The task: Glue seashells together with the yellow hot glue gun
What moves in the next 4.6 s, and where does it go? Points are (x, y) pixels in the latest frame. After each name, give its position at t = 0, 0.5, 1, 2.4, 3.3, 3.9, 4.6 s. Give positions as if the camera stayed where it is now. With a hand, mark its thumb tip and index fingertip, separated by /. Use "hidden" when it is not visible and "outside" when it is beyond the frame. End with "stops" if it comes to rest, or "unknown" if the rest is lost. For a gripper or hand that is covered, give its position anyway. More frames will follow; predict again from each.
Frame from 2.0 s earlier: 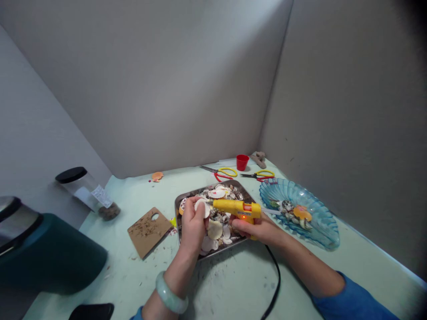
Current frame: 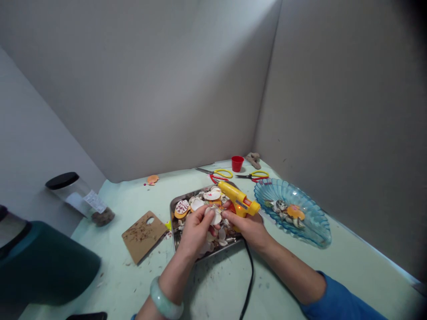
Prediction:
yellow hot glue gun: (240, 199) (240, 200) (240, 201) (240, 202) (240, 202) (240, 199) (227, 214)
white glued seashell piece: (213, 216) (214, 217) (213, 216) (214, 217) (213, 217) (210, 217) outside
left hand: (218, 209)/(219, 210) (221, 209)/(221, 210) (220, 209)/(220, 212) (219, 209)/(217, 208) (220, 210)/(217, 208) (217, 209)/(214, 210) (194, 306)/(192, 305)
right hand: (223, 211)/(223, 205) (224, 211)/(222, 206) (224, 212)/(223, 207) (225, 213)/(224, 207) (224, 213)/(224, 207) (226, 207)/(224, 204) (222, 225)/(224, 219)

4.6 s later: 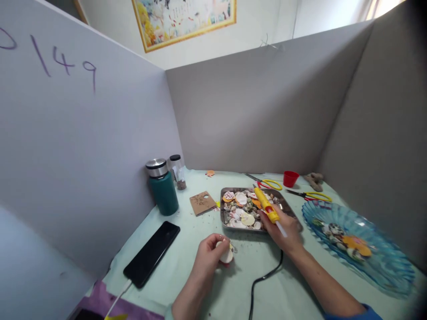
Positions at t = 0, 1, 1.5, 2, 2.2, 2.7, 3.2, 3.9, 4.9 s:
white glued seashell piece: (225, 253) (228, 232) (240, 210) (242, 214) (243, 216) (245, 217) (246, 217) stops
left hand: (231, 237)/(228, 243) (236, 222)/(234, 222) (249, 203)/(240, 205) (248, 205)/(242, 207) (248, 206)/(243, 210) (250, 210)/(245, 213) (253, 212)/(247, 210) (255, 209)/(248, 206) (252, 209)/(247, 211)
right hand: (260, 210)/(263, 210) (263, 214)/(264, 213) (263, 217)/(263, 214) (254, 211)/(254, 210) (251, 210)/(251, 212) (253, 213)/(252, 211) (255, 212)/(255, 208) (256, 209)/(257, 205) (256, 212)/(256, 208)

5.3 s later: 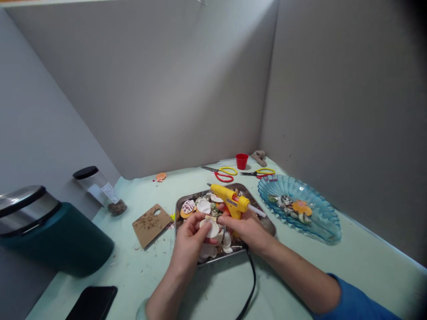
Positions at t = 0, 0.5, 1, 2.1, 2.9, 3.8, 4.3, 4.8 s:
white glued seashell piece: (210, 228) (211, 228) (211, 229) (209, 228) (208, 229) (210, 230) (206, 227) (202, 225)
left hand: (216, 219)/(209, 218) (217, 220)/(213, 215) (215, 218)/(215, 216) (211, 215)/(213, 214) (215, 219)/(211, 220) (217, 220)/(218, 216) (212, 219)/(207, 217) (208, 216)/(203, 215)

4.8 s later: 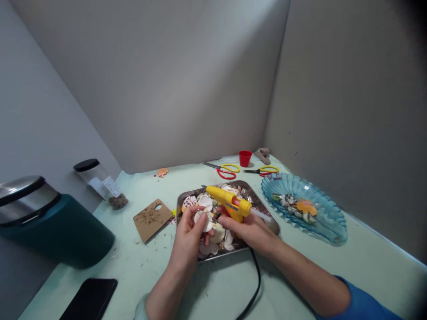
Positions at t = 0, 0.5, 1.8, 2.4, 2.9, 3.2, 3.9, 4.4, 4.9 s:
yellow hot glue gun: (235, 201) (240, 203) (239, 210) (237, 212) (239, 211) stops
white glued seashell piece: (204, 221) (202, 216) (198, 215) (194, 214) (194, 213) (201, 215) (197, 214) stops
left hand: (210, 212)/(204, 211) (207, 211)/(197, 210) (204, 209)/(197, 210) (199, 207)/(193, 206) (200, 208)/(194, 204) (205, 211)/(202, 206) (204, 210)/(196, 206) stops

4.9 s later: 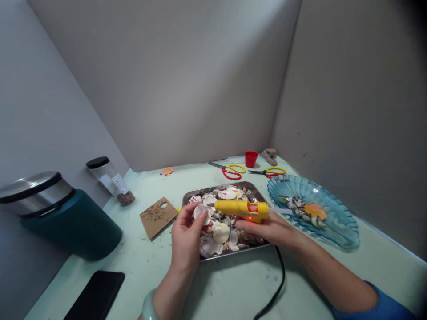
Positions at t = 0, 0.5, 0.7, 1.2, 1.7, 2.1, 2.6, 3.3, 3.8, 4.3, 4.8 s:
white glued seashell piece: (202, 213) (201, 214) (200, 214) (200, 214) (195, 213) (195, 213) (205, 216) (215, 219) (216, 220) (214, 223) (215, 223)
left hand: (209, 209)/(201, 204) (208, 209)/(200, 206) (207, 209)/(200, 205) (206, 208)/(199, 205) (201, 207)/(194, 204) (200, 207)/(193, 204) (211, 209)/(202, 209) (221, 215)/(213, 213) (223, 216)/(219, 210) (219, 214)/(217, 215) (220, 214)/(220, 212)
right hand: (234, 225)/(228, 221) (233, 226)/(227, 220) (233, 226)/(227, 220) (233, 226)/(229, 223) (232, 228)/(232, 229) (232, 228)/(234, 230) (224, 223)/(227, 221) (229, 216)/(228, 212) (230, 214)/(230, 214) (230, 217)/(229, 215) (229, 217)/(226, 211)

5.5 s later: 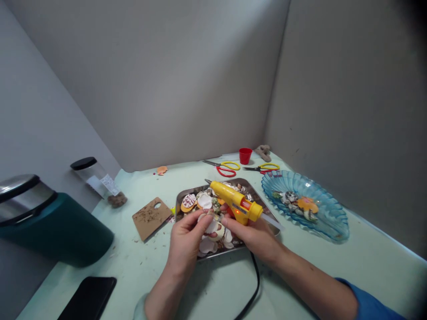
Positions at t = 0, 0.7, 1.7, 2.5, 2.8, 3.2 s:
yellow hot glue gun: (238, 203) (220, 215) (216, 213) stops
white glued seashell piece: (208, 223) (198, 219) (208, 225) (210, 225) (209, 229) (207, 234)
left hand: (213, 214)/(212, 213) (204, 210)/(200, 210) (216, 217)/(212, 218) (217, 218)/(214, 216) (215, 219)/(214, 213) (215, 222)/(219, 212)
right hand: (223, 218)/(220, 215) (221, 223)/(221, 213) (217, 224)/(219, 231) (220, 223)/(222, 234) (226, 218)/(218, 220) (224, 227)/(211, 228)

